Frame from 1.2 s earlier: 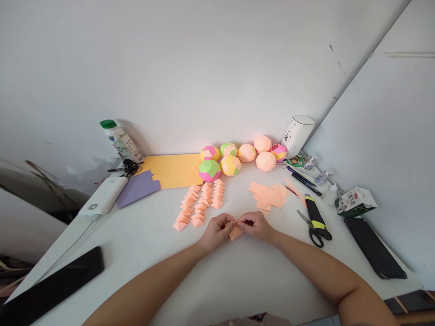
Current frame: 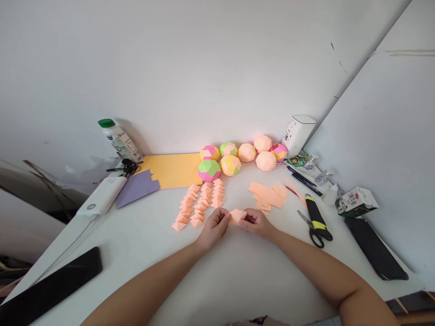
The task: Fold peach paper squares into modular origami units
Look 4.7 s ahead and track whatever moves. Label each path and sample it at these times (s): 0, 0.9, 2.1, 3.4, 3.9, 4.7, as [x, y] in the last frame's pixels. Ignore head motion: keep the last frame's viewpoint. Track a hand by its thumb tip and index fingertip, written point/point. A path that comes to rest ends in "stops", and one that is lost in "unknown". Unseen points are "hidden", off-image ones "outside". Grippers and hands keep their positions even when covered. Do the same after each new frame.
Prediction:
peach paper origami unit: [237, 216] [237, 220] [237, 223] [236, 225] [236, 224] [237, 221]
left hand: [231, 214]/[229, 219] [233, 217]/[232, 213] [235, 223]/[236, 218] [235, 223]/[237, 221] [236, 221]/[236, 220] [236, 221]/[238, 224]
right hand: [239, 222]/[243, 224] [240, 219]/[236, 215] [240, 220]/[238, 215] [239, 221]/[235, 220] stops

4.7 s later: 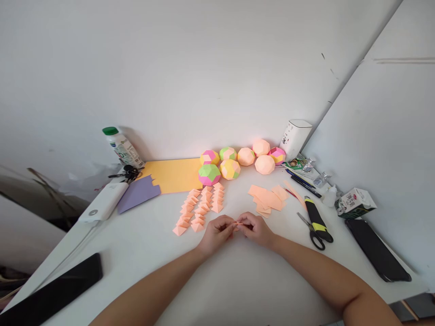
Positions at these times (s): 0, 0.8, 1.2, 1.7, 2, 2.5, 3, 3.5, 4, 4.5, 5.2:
left hand: [236, 224]/[238, 228] [236, 224]/[238, 228] [235, 224]/[237, 226] [236, 225]/[238, 227] [235, 225]/[237, 228] [237, 227]/[232, 233] [238, 227]/[233, 233] [233, 223]/[227, 230] [231, 218]/[230, 229] [231, 217]/[228, 228] [232, 219]/[232, 227]
right hand: [239, 226]/[239, 224] [238, 224]/[241, 226] [238, 224]/[241, 224] [238, 226]/[242, 225] [238, 226]/[241, 225] [239, 229]/[242, 231] [239, 228]/[241, 231] [244, 217]/[247, 221] [239, 230]/[237, 228] [238, 231]/[237, 224] [238, 230]/[236, 228]

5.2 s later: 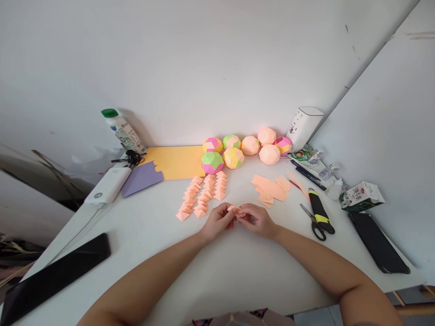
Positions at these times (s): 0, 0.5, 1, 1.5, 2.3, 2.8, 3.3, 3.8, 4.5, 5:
left hand: [235, 208]/[235, 215] [235, 205]/[233, 216] [237, 209]/[235, 219] [239, 210]/[238, 219] [239, 212]/[240, 212] [238, 213]/[240, 207] [239, 217]/[241, 206] [239, 218]/[241, 205] [241, 215]/[240, 220] [241, 214]/[238, 221]

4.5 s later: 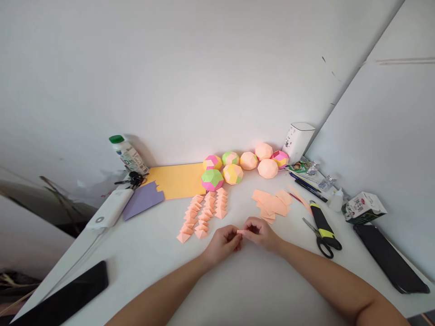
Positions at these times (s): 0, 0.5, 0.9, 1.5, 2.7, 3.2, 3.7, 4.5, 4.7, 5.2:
left hand: [242, 234]/[241, 239] [242, 233]/[240, 240] [240, 229]/[233, 239] [238, 227]/[231, 235] [239, 232]/[243, 225] [240, 233]/[242, 224] [240, 237]/[243, 223] [242, 235]/[243, 228] [241, 231]/[237, 237] [241, 230]/[239, 235]

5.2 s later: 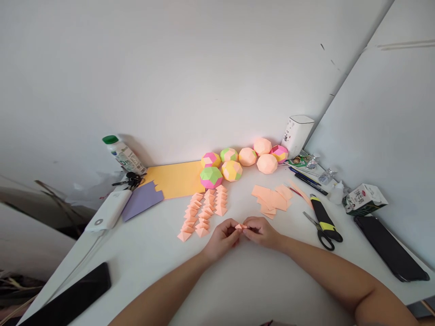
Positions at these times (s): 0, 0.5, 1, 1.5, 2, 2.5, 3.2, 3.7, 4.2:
left hand: [243, 227]/[240, 232] [240, 225]/[238, 229] [242, 230]/[246, 221] [241, 231]/[242, 219] [243, 238]/[247, 224] [238, 226]/[242, 220] [237, 221]/[234, 228] [233, 219]/[231, 227] [258, 282]/[268, 255]
right hand: [243, 230]/[249, 239] [247, 232]/[242, 234] [244, 229]/[243, 231] [243, 230]/[246, 229] [248, 237]/[252, 237] [246, 232]/[242, 228] [245, 225]/[243, 227] [246, 221]/[247, 224] [245, 220]/[246, 223]

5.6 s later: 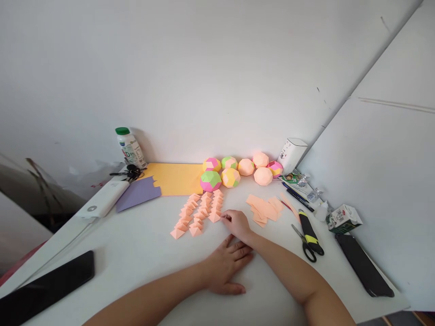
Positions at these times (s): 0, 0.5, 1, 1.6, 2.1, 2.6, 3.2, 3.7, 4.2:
flat peach paper square: hidden hidden hidden [263, 214] [267, 210] [229, 185] [218, 194] [217, 196] [215, 202]
right hand: [223, 219]/[220, 219] [246, 205]/[247, 197] [252, 205]/[254, 201] [264, 212]/[264, 211] [271, 211]/[268, 209] [235, 186]/[231, 186] [225, 193]/[222, 192] [223, 195]/[220, 194] [221, 200]/[218, 199]

